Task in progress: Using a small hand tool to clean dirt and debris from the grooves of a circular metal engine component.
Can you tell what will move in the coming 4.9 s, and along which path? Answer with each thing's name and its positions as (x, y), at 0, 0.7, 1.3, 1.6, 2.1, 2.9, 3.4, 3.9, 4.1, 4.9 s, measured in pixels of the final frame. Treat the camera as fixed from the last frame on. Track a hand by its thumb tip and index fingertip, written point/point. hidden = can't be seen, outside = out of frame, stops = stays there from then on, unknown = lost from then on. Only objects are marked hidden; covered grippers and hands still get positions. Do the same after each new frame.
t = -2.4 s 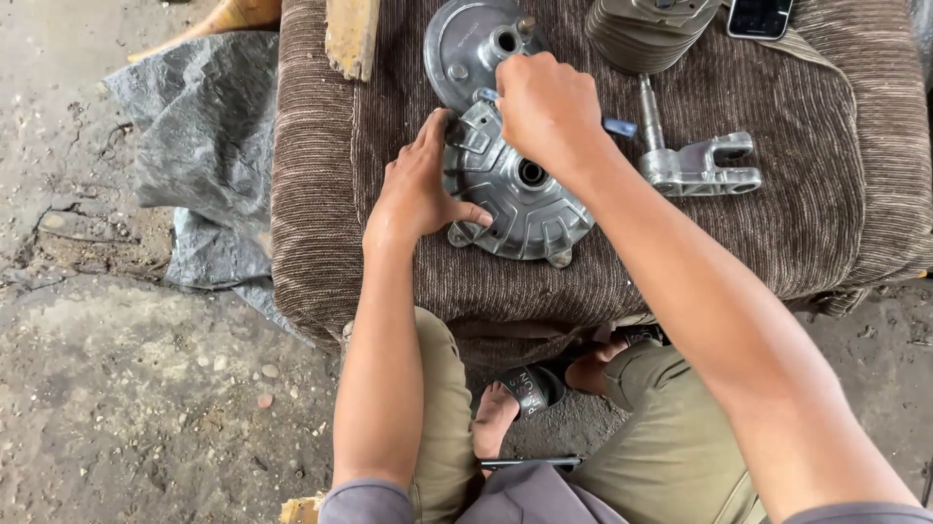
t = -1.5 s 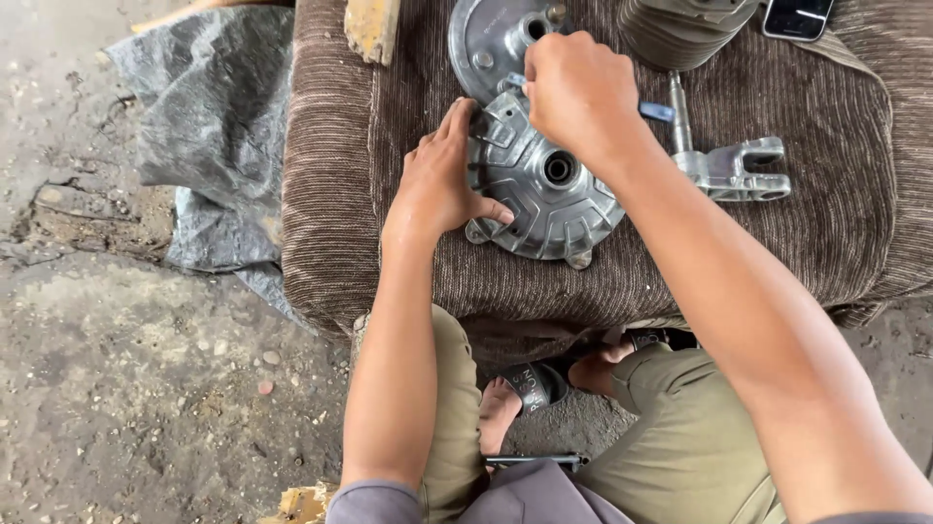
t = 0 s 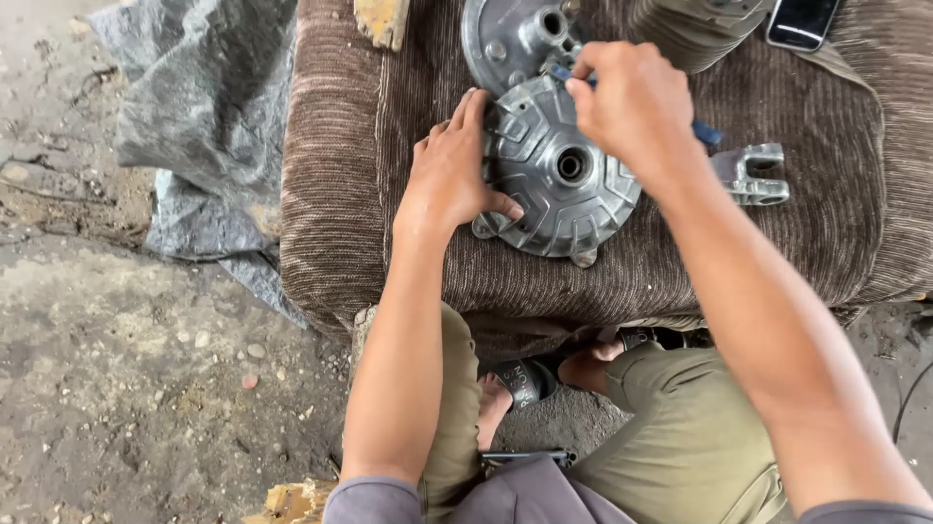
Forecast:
blue toothbrush: (636, 103) (653, 135) (666, 134) (648, 136) (679, 143) (680, 141) (680, 152) (686, 164) (674, 176) (700, 190)
right hand: (569, 89)/(577, 88) (581, 127)/(588, 124) (597, 125)/(604, 120) (579, 124)/(583, 117) (612, 134)/(613, 133) (632, 118)/(631, 114) (628, 144)/(623, 145) (628, 153)/(623, 152) (623, 159)/(617, 152) (641, 176)/(639, 175)

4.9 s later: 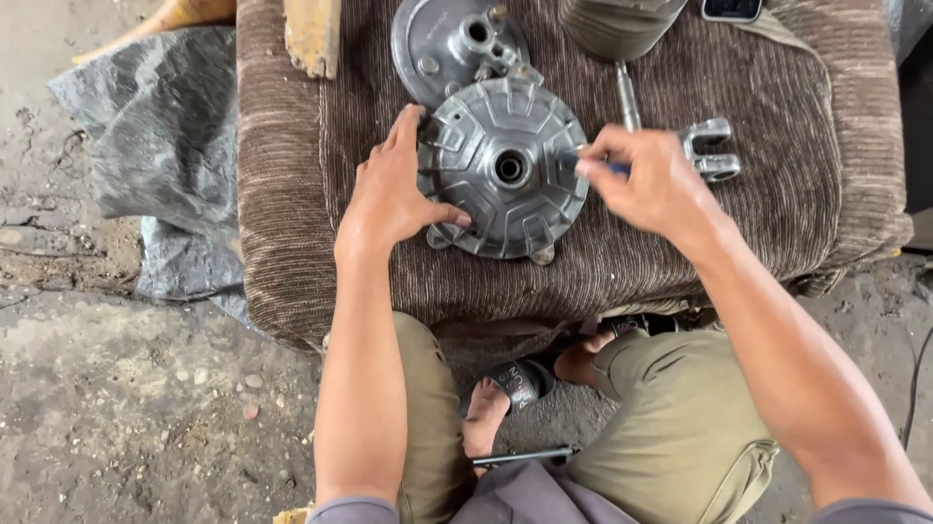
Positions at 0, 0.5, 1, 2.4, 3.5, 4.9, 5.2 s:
blue toothbrush: (639, 176) (635, 172) (634, 173) (632, 164) (630, 160) (663, 201) (660, 202)
right hand: (580, 169)/(579, 169) (586, 164)/(582, 158) (579, 170)/(575, 167) (574, 142)/(580, 141) (579, 143)/(581, 140) (602, 195)/(606, 194) (599, 199)/(601, 195)

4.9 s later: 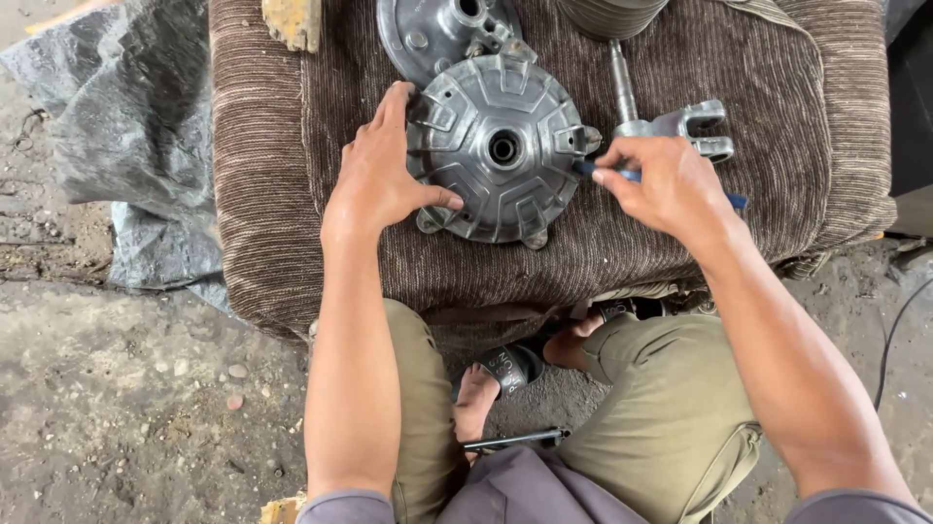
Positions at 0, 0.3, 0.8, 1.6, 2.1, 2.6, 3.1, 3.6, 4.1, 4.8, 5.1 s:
blue toothbrush: (659, 183) (656, 184) (659, 186) (655, 187) (667, 182) (626, 186) (625, 178) (622, 174) (617, 186) (608, 148) (596, 120)
right hand: (597, 176)/(601, 176) (594, 181)/(597, 177) (601, 180)/(603, 179) (595, 181)/(595, 180) (607, 175)/(607, 170) (570, 176)/(574, 177) (570, 165)/(573, 159) (570, 156)/(566, 156) (554, 175)/(553, 176) (552, 129)/(558, 126) (531, 110)/(536, 111)

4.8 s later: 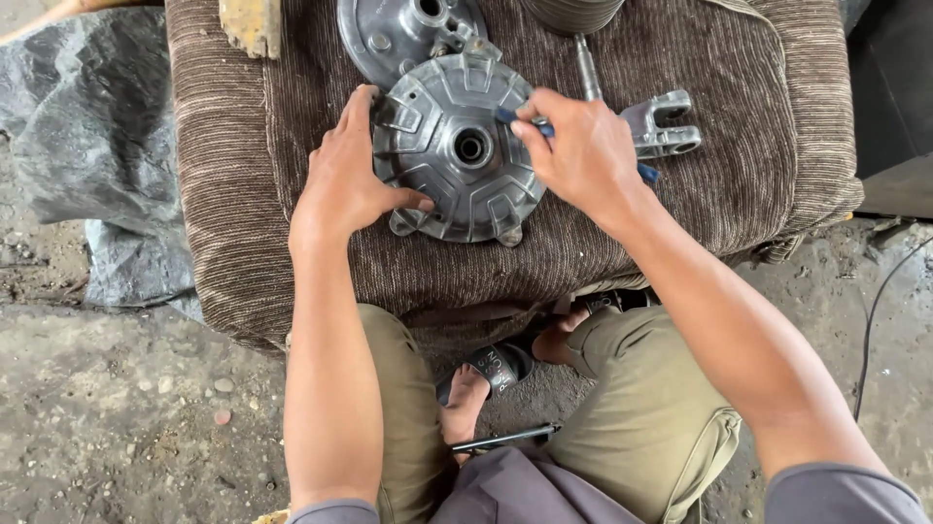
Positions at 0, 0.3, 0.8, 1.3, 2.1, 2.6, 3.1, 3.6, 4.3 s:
blue toothbrush: (576, 143) (562, 115) (549, 120) (532, 105) (538, 109) (594, 121) (517, 110) (586, 140) (570, 197)
right hand: (519, 126)/(525, 123) (496, 108)/(502, 109) (483, 121)/(491, 124) (459, 110)/(474, 117) (466, 112)/(482, 117) (523, 123)/(532, 126) (451, 116)/(465, 123) (531, 136)/(530, 136) (506, 196)/(510, 192)

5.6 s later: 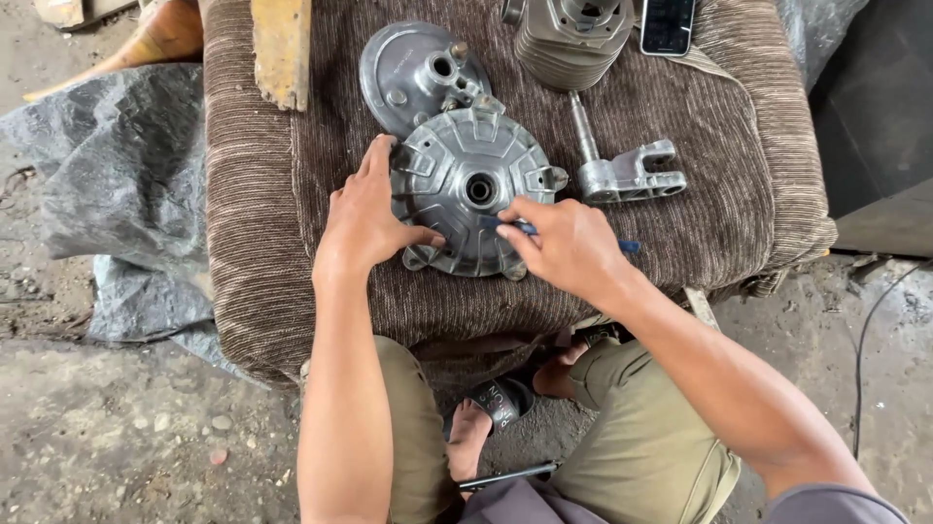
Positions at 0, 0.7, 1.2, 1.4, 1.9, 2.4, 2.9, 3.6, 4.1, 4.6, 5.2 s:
blue toothbrush: (558, 234) (573, 230) (558, 261) (581, 228) (565, 253) (596, 219) (563, 266) (559, 250) (581, 234) (566, 240) (576, 237)
right hand: (506, 234)/(509, 228) (520, 221)/(523, 223) (507, 264)/(504, 261) (531, 226)/(528, 228) (516, 258)/(515, 258) (546, 216)/(541, 213) (506, 268)/(507, 270) (502, 249)/(503, 254) (530, 230)/(527, 237) (516, 242)/(515, 249) (529, 241)/(525, 247)

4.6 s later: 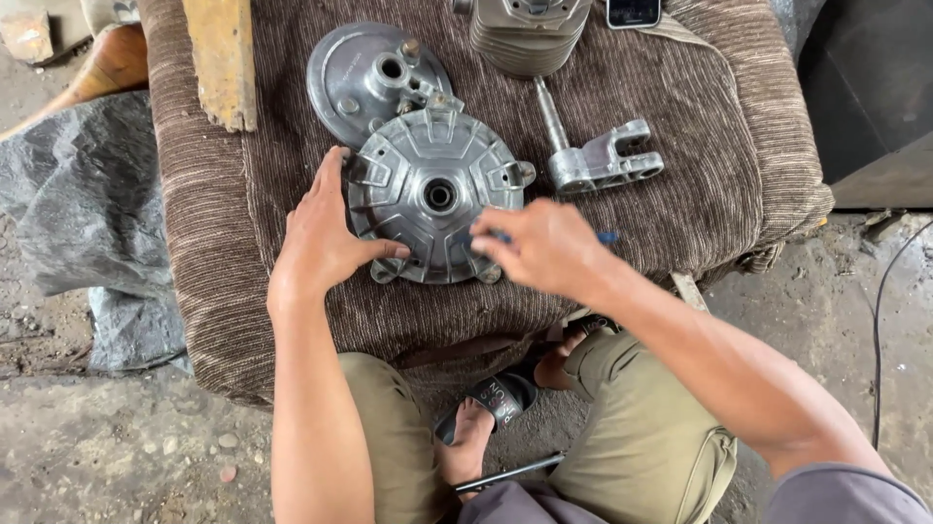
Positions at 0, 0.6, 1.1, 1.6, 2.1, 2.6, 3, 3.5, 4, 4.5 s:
blue toothbrush: (535, 239) (545, 235) (557, 219) (544, 201) (529, 168) (490, 160) (550, 183) (560, 187) (561, 189) (570, 184)
right hand: (482, 246)/(485, 252) (495, 244)/(493, 250) (507, 226)/(505, 222) (493, 196)/(490, 195) (475, 167)/(475, 166) (439, 176)/(440, 178) (501, 192)/(499, 200) (506, 191)/(508, 186) (509, 185)/(509, 182) (519, 177)/(520, 174)

